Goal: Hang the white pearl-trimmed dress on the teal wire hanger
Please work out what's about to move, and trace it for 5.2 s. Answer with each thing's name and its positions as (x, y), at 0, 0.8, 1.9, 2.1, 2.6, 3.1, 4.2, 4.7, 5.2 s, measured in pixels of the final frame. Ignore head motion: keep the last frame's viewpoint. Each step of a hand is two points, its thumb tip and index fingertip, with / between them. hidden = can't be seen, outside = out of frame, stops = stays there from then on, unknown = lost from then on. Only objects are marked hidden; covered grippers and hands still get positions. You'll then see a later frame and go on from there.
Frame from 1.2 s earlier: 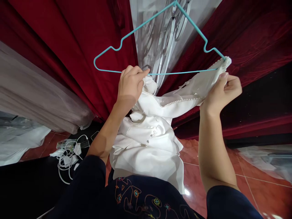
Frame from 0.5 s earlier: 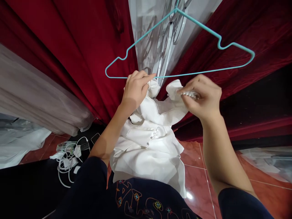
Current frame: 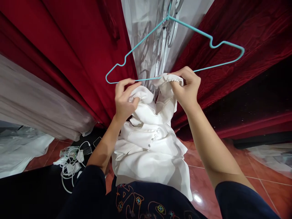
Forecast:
teal wire hanger: (169, 52) (167, 51) (170, 49) (169, 49) (172, 47) (166, 50) (162, 51) stops
left hand: (133, 96)/(140, 86) (99, 51)/(93, 64) (131, 55)/(130, 60) (132, 58)/(139, 45) (149, 80)/(161, 81) (145, 82)/(158, 82) (148, 83)/(158, 82) (138, 81)/(141, 64) (101, 68)/(104, 58)
right hand: (169, 77)/(168, 81) (167, 79)/(167, 82) (167, 79)/(167, 82) (166, 78)/(167, 82) (189, 81)/(188, 74) (247, 50)/(245, 44) (159, 86)/(156, 80) (159, 86)/(153, 81) (164, 84)/(157, 80)

